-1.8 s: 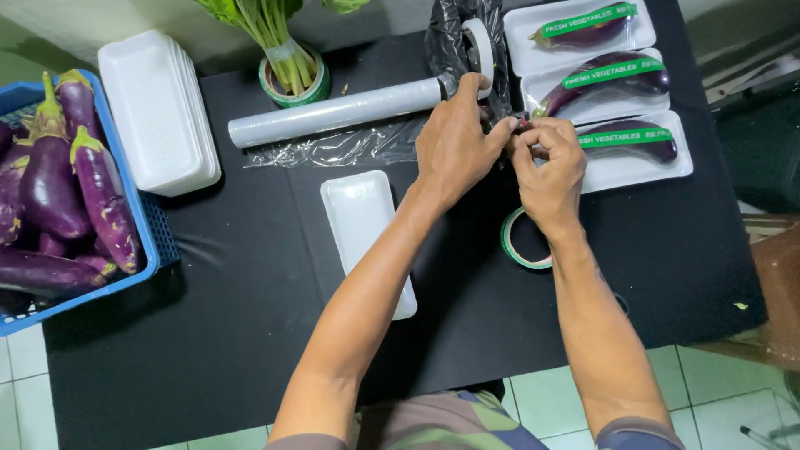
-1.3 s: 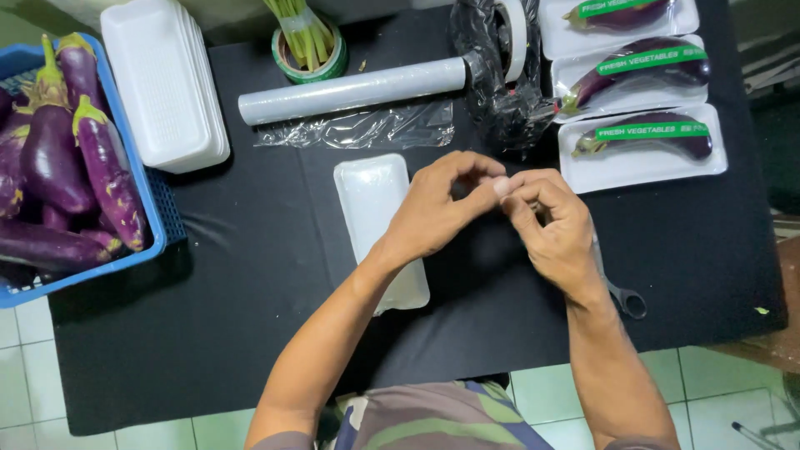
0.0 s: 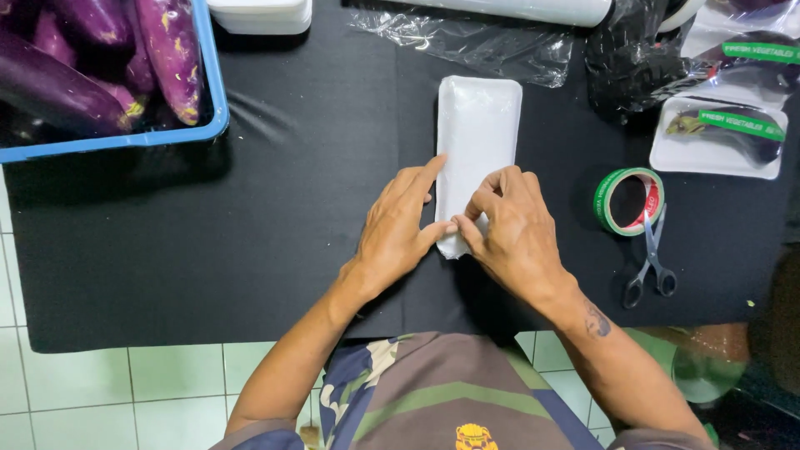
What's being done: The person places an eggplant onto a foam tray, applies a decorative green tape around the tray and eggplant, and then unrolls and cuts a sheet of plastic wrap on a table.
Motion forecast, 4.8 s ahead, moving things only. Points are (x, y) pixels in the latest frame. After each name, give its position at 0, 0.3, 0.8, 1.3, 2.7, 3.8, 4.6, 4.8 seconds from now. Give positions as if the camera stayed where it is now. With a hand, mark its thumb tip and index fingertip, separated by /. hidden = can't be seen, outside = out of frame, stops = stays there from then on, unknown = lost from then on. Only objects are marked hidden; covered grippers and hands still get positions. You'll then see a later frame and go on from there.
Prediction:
plastic-wrapped foam tray with eggplant: (478, 166) (477, 167) (487, 189) stops
left hand: (451, 229)/(441, 158) (450, 226)/(436, 147) (442, 231)/(439, 177) (457, 261)/(448, 265) (659, 88)/(673, 57) (705, 67)/(668, 66) (614, 165)/(609, 168) (540, 171)/(542, 173)
right hand: (462, 218)/(477, 224) (469, 218)/(486, 195) (500, 238)/(523, 195) (497, 239)/(521, 203) (716, 76)/(705, 90) (696, 84)/(693, 101) (590, 180)/(592, 190) (535, 188)/(545, 187)

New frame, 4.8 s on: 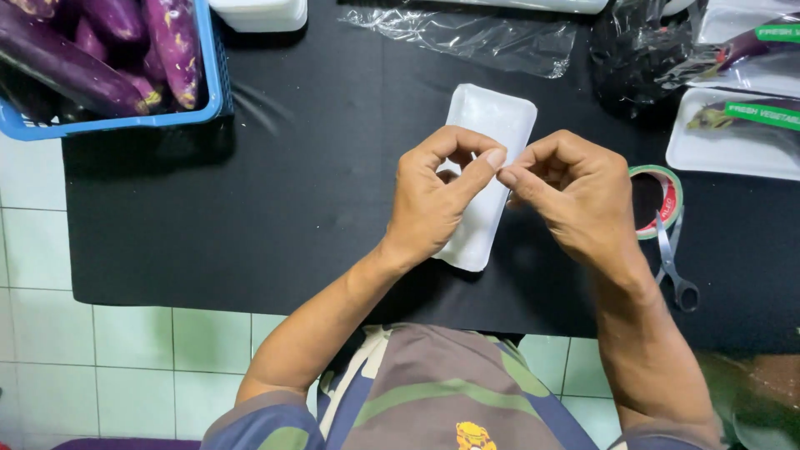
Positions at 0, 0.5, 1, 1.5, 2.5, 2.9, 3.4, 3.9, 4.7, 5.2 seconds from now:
plastic-wrapped foam tray with eggplant: (485, 181) (485, 181) (485, 181) (475, 172) (481, 170) (486, 172) (490, 170) (504, 162) (509, 167) (509, 167)
left hand: (499, 151)/(502, 154) (425, 167)/(426, 164) (393, 171)/(403, 146) (472, 151)/(454, 103) (442, 240)/(437, 178) (450, 227)/(446, 174) (468, 251)/(456, 181) (543, 213)/(549, 195) (701, 51)/(657, 61) (685, 54)/(650, 28)
right hand: (505, 172)/(516, 171) (448, 180)/(451, 178) (429, 267)/(436, 264) (455, 232)/(448, 249) (516, 133)/(537, 95) (472, 247)/(516, 190) (481, 249)/(484, 250) (727, 17)/(694, 35) (690, 73)/(679, 106) (717, 96)/(701, 135)

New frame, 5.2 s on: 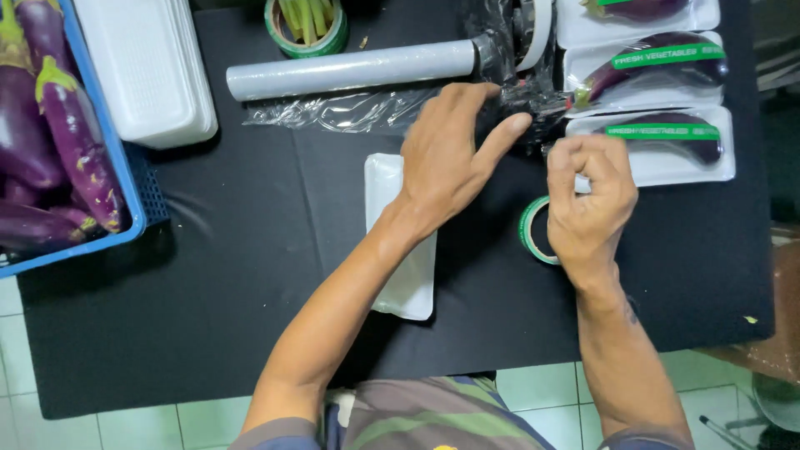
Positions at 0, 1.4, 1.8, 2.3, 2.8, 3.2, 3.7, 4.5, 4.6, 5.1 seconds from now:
plastic-wrapped foam tray with eggplant: (402, 238) (381, 244) (383, 240) (398, 236) (399, 237) (391, 260) (359, 249) stops
green printed tape roll: (541, 230) (541, 230) (541, 230) (541, 230) (541, 230) (541, 230) (541, 230) (547, 232) (534, 232) (401, 232)
black-handled scissors: (597, 284) (597, 284) (597, 284) (597, 284) (597, 284) (597, 284) (597, 284) (596, 283) (599, 284) (502, 252)
left hand: (519, 121)/(497, 94) (372, 304)/(328, 249) (376, 300)/(331, 245) (377, 294)/(338, 246) (388, 307)/(373, 260) (307, 254)/(332, 264) (296, 233)/(276, 200) (543, 265)/(536, 266) (527, 262)/(527, 259) (362, 266)/(388, 247)
right hand: (564, 146)/(564, 179) (358, 294)/(387, 302) (368, 289)/(391, 295) (384, 285)/(399, 290) (463, 214)/(483, 185) (477, 216)/(474, 216) (441, 218)/(440, 217) (586, 290)/(597, 282) (591, 289)/(602, 280) (458, 248)/(484, 200)

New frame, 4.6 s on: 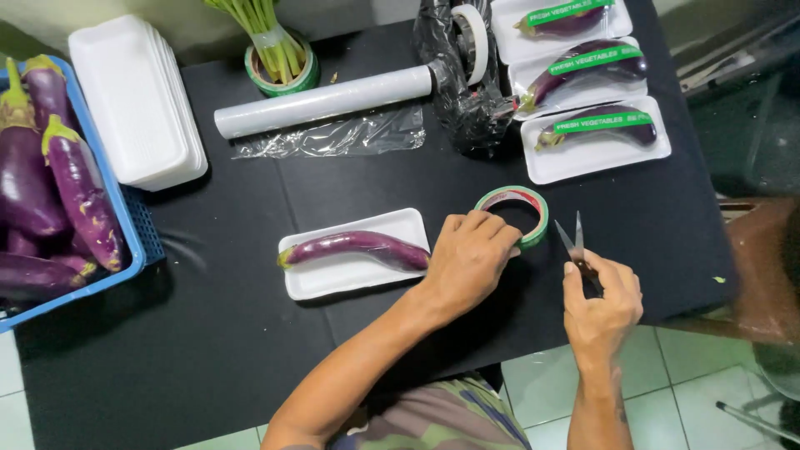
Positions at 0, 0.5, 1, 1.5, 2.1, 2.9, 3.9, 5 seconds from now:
green printed tape roll: (511, 217) (400, 218) (325, 177) (326, 153) (322, 157) (339, 169) (321, 150) (322, 158)
black-handled scissors: (579, 257) (488, 221) stops
left hand: (510, 244)/(509, 241) (360, 251)/(381, 233) (245, 155)/(288, 133) (309, 174)/(275, 74) (333, 191)/(272, 82) (324, 195)/(310, 120) (331, 187)/(254, 82) (318, 197)/(265, 90)
right hand: (572, 264)/(580, 253) (444, 231)/(459, 182) (327, 204)/(348, 135) (323, 194)/(348, 103) (312, 191)/(328, 148) (335, 145)/(326, 116) (339, 168)/(341, 131) (324, 187)/(324, 148)

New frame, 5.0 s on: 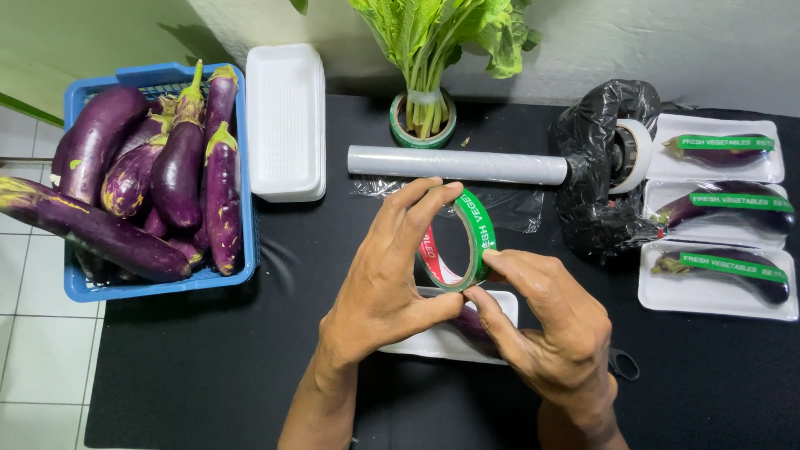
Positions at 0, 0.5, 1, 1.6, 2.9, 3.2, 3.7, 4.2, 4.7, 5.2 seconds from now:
green printed tape roll: (455, 240) (453, 237) (454, 270) (471, 226) (446, 241) (447, 241) (440, 241) (441, 242) (436, 239) (435, 237)
left hand: (457, 290)/(455, 189) (462, 291)/(446, 182) (452, 329)/(475, 211) (485, 318)/(446, 185) (462, 290)/(457, 206) (472, 293)/(457, 206) (459, 284)/(451, 205) (464, 289)/(451, 208) (461, 284)/(447, 203) (452, 279)/(449, 202)
right hand: (471, 287)/(492, 259) (475, 284)/(482, 266) (496, 297)/(497, 240) (472, 275)/(505, 255) (456, 293)/(484, 269) (454, 295)/(475, 298) (449, 293)/(479, 269) (450, 297)/(488, 266) (447, 292)/(482, 261) (445, 288)/(477, 255)

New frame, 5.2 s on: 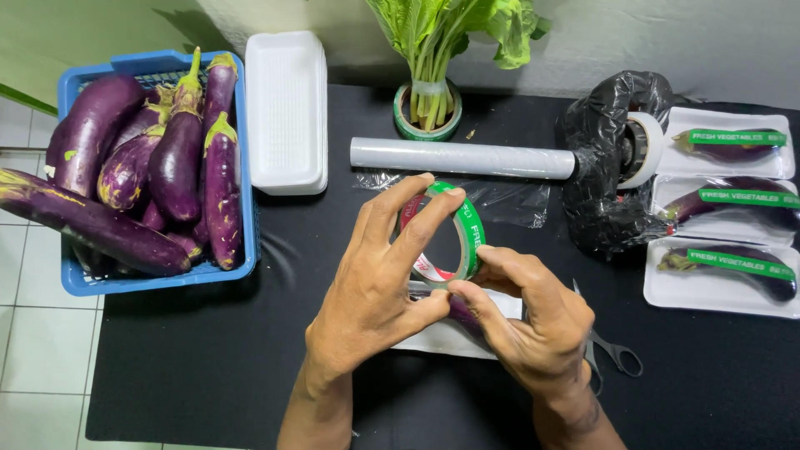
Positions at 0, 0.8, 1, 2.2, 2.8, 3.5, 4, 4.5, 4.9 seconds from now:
green printed tape roll: (442, 234) (440, 234) (440, 234) (450, 247) (450, 251) (457, 278) (460, 289) (494, 296) (515, 283)
left hand: (459, 277)/(458, 197) (449, 280)/(451, 196) (443, 279)/(450, 198) (446, 296)/(462, 204) (443, 297)/(464, 210) (457, 336)/(471, 223) (468, 343)/(469, 239) (516, 368)/(516, 226) (546, 352)/(514, 218)
right hand: (452, 286)/(486, 252) (451, 283)/(484, 252) (451, 283)/(476, 269) (490, 278)/(500, 254) (491, 272)/(495, 272) (503, 282)/(504, 287) (508, 275)/(511, 283) (542, 268)/(535, 280) (561, 256)/(552, 266)

